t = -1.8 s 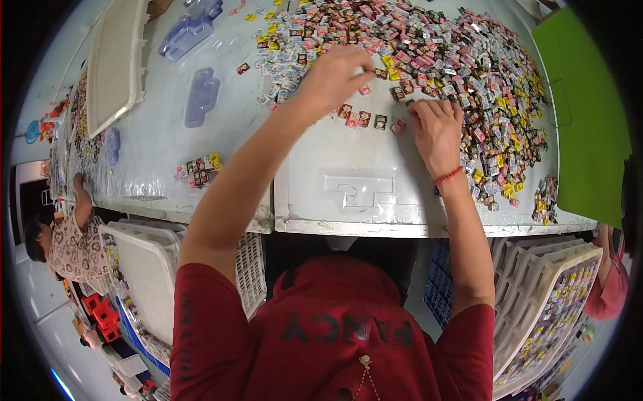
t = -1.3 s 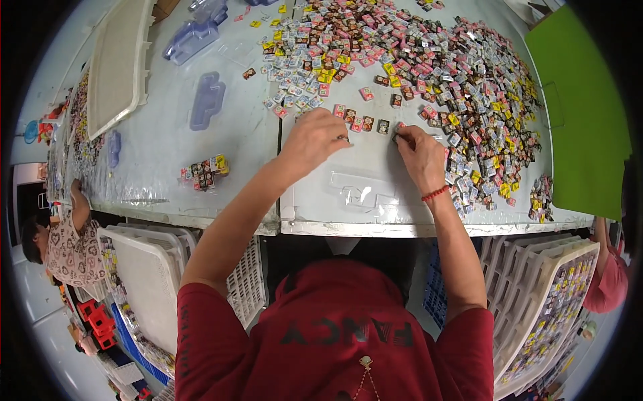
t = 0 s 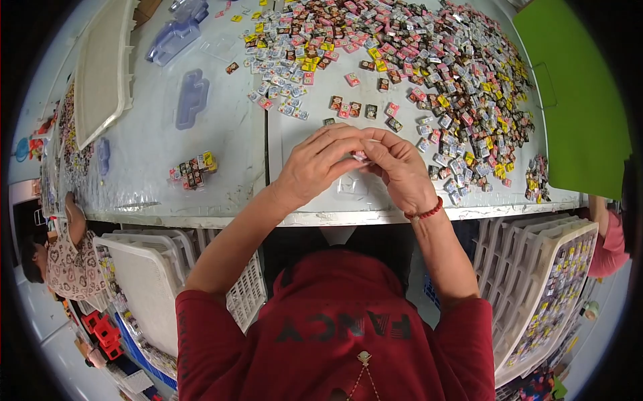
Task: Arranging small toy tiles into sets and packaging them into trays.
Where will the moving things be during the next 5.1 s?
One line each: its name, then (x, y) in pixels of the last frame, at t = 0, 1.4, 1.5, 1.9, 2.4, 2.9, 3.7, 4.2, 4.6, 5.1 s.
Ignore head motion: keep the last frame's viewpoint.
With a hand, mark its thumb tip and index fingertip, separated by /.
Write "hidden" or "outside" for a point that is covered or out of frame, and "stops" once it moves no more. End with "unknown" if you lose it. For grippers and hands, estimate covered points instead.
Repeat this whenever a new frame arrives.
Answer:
dark picture tile: (330, 122) (323, 102) (327, 103) (333, 109) hidden hidden hidden hidden hidden hidden
brown picture tile: (336, 103) (336, 103) (336, 103) (341, 109) (344, 112) hidden hidden hidden hidden (333, 164)
pink picture tile: (344, 110) (344, 110) (344, 110) (349, 113) (354, 112) (358, 113) (363, 118) (349, 172) stops
pink picture tile: (392, 109) (392, 109) (392, 109) hidden hidden hidden hidden (358, 172) (354, 174) (366, 169)
brown picture tile: (355, 109) (355, 109) (355, 109) (355, 109) (365, 111) (367, 113) (372, 105) stops
left hand: (359, 163)/(362, 143) (318, 109)/(316, 99) (323, 110)/(324, 97) (339, 122)/(347, 97) (348, 123)/(353, 102) (353, 124)/(356, 107) (361, 119)/(361, 108) (344, 176)/(348, 164) (339, 183)/(344, 168) (334, 202)/(335, 156)
right hand: (369, 141)/(357, 136) (386, 144)/(388, 130) (389, 139)/(391, 124) (381, 121)/(384, 99) (376, 123)/(375, 99) (385, 127)/(388, 99) (391, 136)/(390, 121) (360, 177)/(362, 164) (358, 182)/(360, 171) (384, 165)/(392, 141)

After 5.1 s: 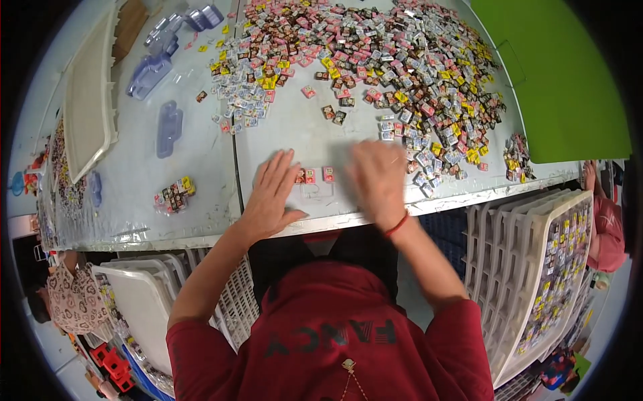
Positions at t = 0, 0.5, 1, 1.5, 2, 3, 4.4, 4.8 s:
yellow picture tile: hidden hidden (398, 101) (347, 172) (347, 169) (352, 169) (322, 177) (322, 177)
pale blue picture tile: hidden hidden hidden hidden hidden hidden (329, 161) (352, 167)
left hand: (307, 211)/(302, 167) (375, 99)/(370, 90) (351, 82)/(346, 78) (341, 179)/(339, 170) (339, 179)/(339, 171) (335, 162)/(335, 151) (318, 160)/(322, 153) (333, 181)/(336, 167)
right hand: (350, 169)/(354, 144) (398, 100)/(398, 100) (401, 104)/(399, 94) (353, 176)/(357, 166) (354, 173)/(355, 164) (354, 174)/(354, 164) (339, 179)/(339, 164) (358, 173)/(357, 172)

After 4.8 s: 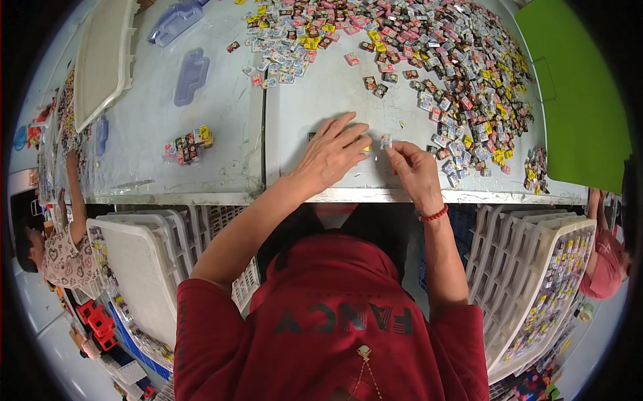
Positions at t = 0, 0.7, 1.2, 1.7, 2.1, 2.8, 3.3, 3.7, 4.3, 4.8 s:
pale blue picture tile: (386, 141) (375, 141) hidden hidden hidden (361, 136) stops
brown picture tile: hidden hidden hidden hidden (445, 156) (428, 148) (393, 142) (374, 143) (372, 138) (370, 134)
left hand: (362, 152)/(368, 139) (358, 152)/(369, 135) (358, 152)/(370, 134) (363, 161)/(368, 137) (359, 161)/(364, 138) (324, 173)/(314, 115) (359, 182)/(372, 144) (361, 175)/(362, 145) (358, 174)/(364, 135) (364, 131)/(365, 110)
right hand: (388, 149)/(386, 148) (375, 148)/(385, 143) (372, 147)/(379, 149) (404, 155)/(410, 148) (442, 155)/(449, 150) (426, 149)/(432, 135) (396, 150)/(398, 137) (377, 152)/(378, 140) (366, 155)/(371, 140) (423, 155)/(428, 144)

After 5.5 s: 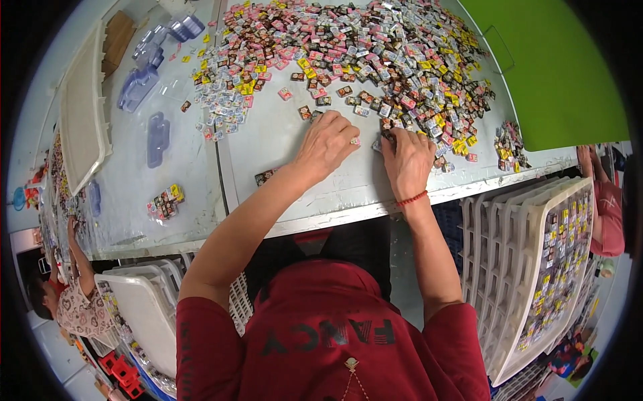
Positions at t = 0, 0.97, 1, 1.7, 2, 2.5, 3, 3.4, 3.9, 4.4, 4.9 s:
clear T-shaped plastic tray: (286, 178) (286, 178) (286, 178) (286, 178) (286, 178) (286, 178) (286, 178) (286, 178) (286, 178) (291, 172) (184, 194)
dark picture tile: (260, 179) hidden hidden hidden hidden hidden hidden hidden hidden (268, 172) (174, 196)
brown picture tile: (269, 175) hidden hidden hidden hidden hidden hidden hidden hidden (278, 169) (180, 192)
pink picture tile: hidden hidden hidden hidden hidden hidden hidden hidden hidden (287, 166) (186, 187)
pink picture tile: (273, 177) (273, 177) (273, 177) (273, 177) (273, 177) (273, 177) hidden hidden hidden (290, 165) (188, 185)
yellow picture tile: (295, 169) (295, 169) (295, 169) (295, 169) (295, 169) (295, 169) (295, 169) (295, 169) (295, 169) (301, 162) (195, 180)
pale blue picture tile: (300, 167) (300, 167) (300, 167) (300, 167) (300, 167) (300, 167) (300, 167) (300, 167) (300, 167) (310, 160) (205, 173)
brown picture tile: (311, 162) (311, 162) (311, 162) (311, 162) (311, 162) (311, 162) (311, 162) (311, 162) (311, 162) (321, 157) (213, 169)
pink picture tile: (356, 140) (288, 190) (288, 190) hidden hidden hidden hidden hidden (289, 187) (291, 180) (194, 197)
brown picture tile: (388, 135) (291, 182) (290, 183) (290, 188) (288, 186) (288, 186) (288, 186) (288, 186) (288, 186) (296, 180) (196, 197)
black picture tile: hidden hidden hidden (320, 174) (306, 180) (350, 139) stops
pale blue picture tile: hidden hidden hidden hidden hidden (377, 148) (313, 175) (305, 179) (306, 179) (309, 174) (206, 191)
left hand: (354, 147)/(354, 136) (287, 195)/(284, 185) (287, 195)/(284, 185) (299, 191)/(294, 182) (296, 192)/(293, 185) (295, 196)/(288, 184) (302, 200)/(294, 168) (302, 198)/(296, 167) (296, 192)/(284, 162) (260, 175)/(256, 164) (166, 199)/(164, 191)
right hand: (387, 141)/(394, 132) (301, 187)/(308, 176) (302, 186)/(309, 175) (324, 184)/(329, 175) (312, 189)/(314, 178) (372, 157)/(376, 138) (319, 181)/(321, 171) (309, 180)/(311, 177) (321, 170)/(328, 158) (333, 157)/(338, 148) (221, 168)/(223, 162)

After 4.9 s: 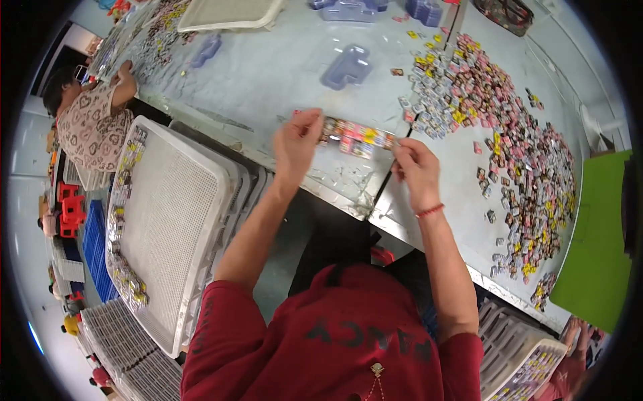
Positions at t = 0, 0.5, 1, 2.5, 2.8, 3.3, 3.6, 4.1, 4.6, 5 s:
clear T-shaped plastic tray: (357, 138) (329, 121) stops
clear T-shaped plastic tray: hidden hidden (352, 54) (437, 208) stops
dark picture tile: (330, 125) (300, 116) hidden hidden hidden hidden hidden hidden hidden hidden
brown picture tile: (340, 128) (309, 117) hidden hidden hidden hidden hidden hidden hidden hidden
pink picture tile: (350, 130) (317, 119) hidden hidden hidden hidden hidden hidden hidden hidden
pink picture tile: (360, 133) (325, 120) hidden hidden hidden hidden hidden hidden hidden hidden
yellow picture tile: (370, 135) (334, 121) hidden hidden hidden hidden hidden hidden hidden hidden
pale blue picture tile: (380, 138) (343, 123) hidden hidden hidden hidden hidden hidden hidden hidden
brown picture tile: (389, 141) (352, 125) hidden hidden hidden hidden hidden hidden hidden hidden
pink picture tile: (347, 144) (313, 131) hidden hidden hidden hidden hidden hidden hidden hidden
brown picture tile: (357, 148) (322, 133) hidden hidden hidden hidden hidden hidden hidden hidden
pale blue picture tile: (367, 151) (331, 135) hidden hidden hidden hidden hidden hidden hidden hidden
brown picture tile: (487, 175) (487, 175) (487, 175) (487, 175) (476, 176) (467, 180) (467, 180) (476, 181) (481, 185) (488, 184)
pink picture tile: hidden hidden hidden (486, 170) (486, 170) (487, 168) (483, 167) (471, 179) stops
black picture tile: hidden hidden hidden (481, 179) (481, 179) (481, 179) (484, 177) (494, 197) stops
left hand: (323, 122)/(321, 112) (285, 108)/(281, 102) (365, 72)/(357, 60) (468, 180)/(475, 167) (465, 182)/(473, 171) (473, 174)/(482, 166) (475, 170)/(482, 166) (464, 188)/(470, 175) (468, 193)/(481, 179) (483, 164)/(489, 153)
right hand: (399, 149)/(399, 145) (364, 132)/(368, 130) (398, 202)/(401, 194) (499, 204)/(505, 192) (481, 200)/(491, 187) (488, 198)/(494, 185) (485, 182)/(487, 176) (490, 201)/(496, 195) (487, 199)/(491, 195) (500, 173)/(504, 165)

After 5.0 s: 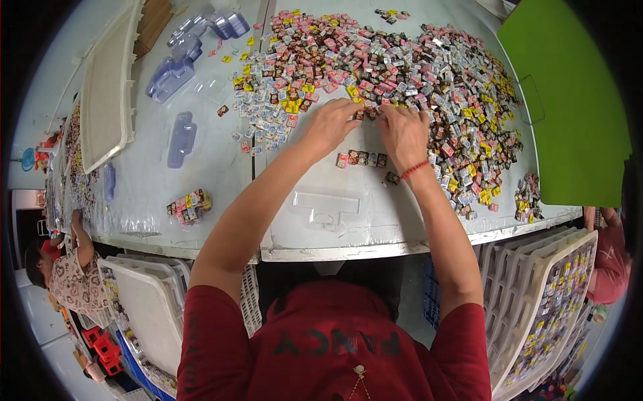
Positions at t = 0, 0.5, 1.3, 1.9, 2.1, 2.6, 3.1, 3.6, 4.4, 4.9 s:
brown picture tile: (353, 157) (353, 157) (353, 157) (353, 157) (353, 157) (355, 153) hidden hidden (313, 199) (313, 195)
black picture tile: (363, 158) (363, 158) (363, 158) (363, 158) (363, 158) (365, 154) (365, 156) (331, 195) (322, 200) (321, 195)
pale blue picture tile: (372, 159) (372, 159) (372, 159) (372, 159) (372, 159) (373, 155) (359, 174) (341, 196) (332, 199) (332, 193)
pink picture tile: (342, 160) (342, 160) (342, 160) (344, 154) (343, 155) (347, 150) (351, 155) (321, 190) hidden hidden
black picture tile: (382, 160) (382, 160) (382, 160) (382, 160) (382, 160) (383, 156) hidden hidden (341, 200) (342, 192)
brown picture tile: (359, 115) (349, 125) (330, 142) (333, 153) (333, 154) (338, 151) hidden hidden hidden (308, 195)
yellow picture tile: hidden (357, 103) (377, 133) (390, 156) (390, 158) (392, 157) hidden hidden hidden (357, 187)
left hand: (357, 127)/(357, 112) (347, 133)/(346, 122) (330, 148)/(328, 140) (338, 166)/(343, 143) (341, 164)/(347, 139) (347, 165)/(353, 140) (352, 161)/(359, 145) (323, 197)/(328, 182) (316, 202)/(316, 191) (324, 202)/(321, 180)
right hand: (383, 122)/(382, 111) (369, 112)/(363, 102) (372, 110)/(368, 101) (391, 166)/(387, 144) (390, 167)/(387, 143) (394, 168)/(392, 141) (384, 165)/(379, 145) (361, 195)/(352, 178) (348, 203)/(345, 188) (345, 197)/(347, 176)

